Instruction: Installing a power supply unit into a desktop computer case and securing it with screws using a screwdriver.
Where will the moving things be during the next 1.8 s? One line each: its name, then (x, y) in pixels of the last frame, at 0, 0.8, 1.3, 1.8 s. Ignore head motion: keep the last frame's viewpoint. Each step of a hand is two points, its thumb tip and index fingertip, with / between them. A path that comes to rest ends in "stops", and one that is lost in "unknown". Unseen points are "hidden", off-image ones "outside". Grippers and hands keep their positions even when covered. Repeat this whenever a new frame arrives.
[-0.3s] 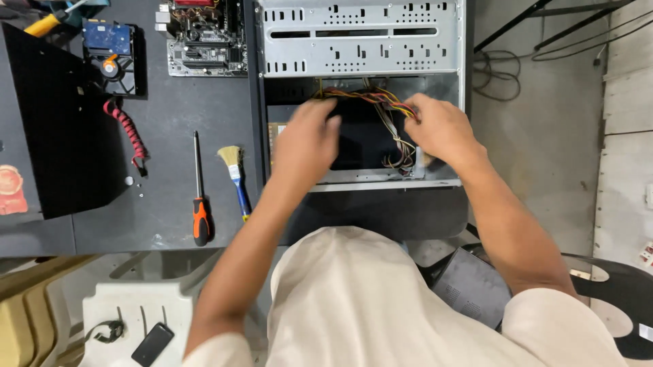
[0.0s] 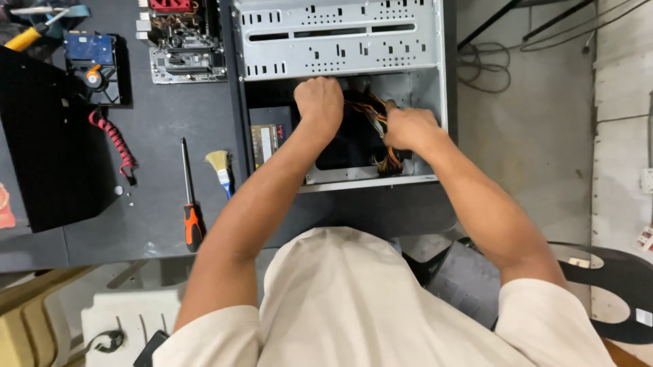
bundle of multicolored power supply cables: (371, 112) (361, 102) (359, 103) (359, 97)
left hand: (327, 92)/(329, 99) (323, 75)/(322, 80) (327, 146)/(320, 140) (309, 171)/(308, 151)
right hand: (389, 136)/(392, 103) (369, 105)/(374, 101) (369, 104)/(373, 99) (386, 99)/(378, 75)

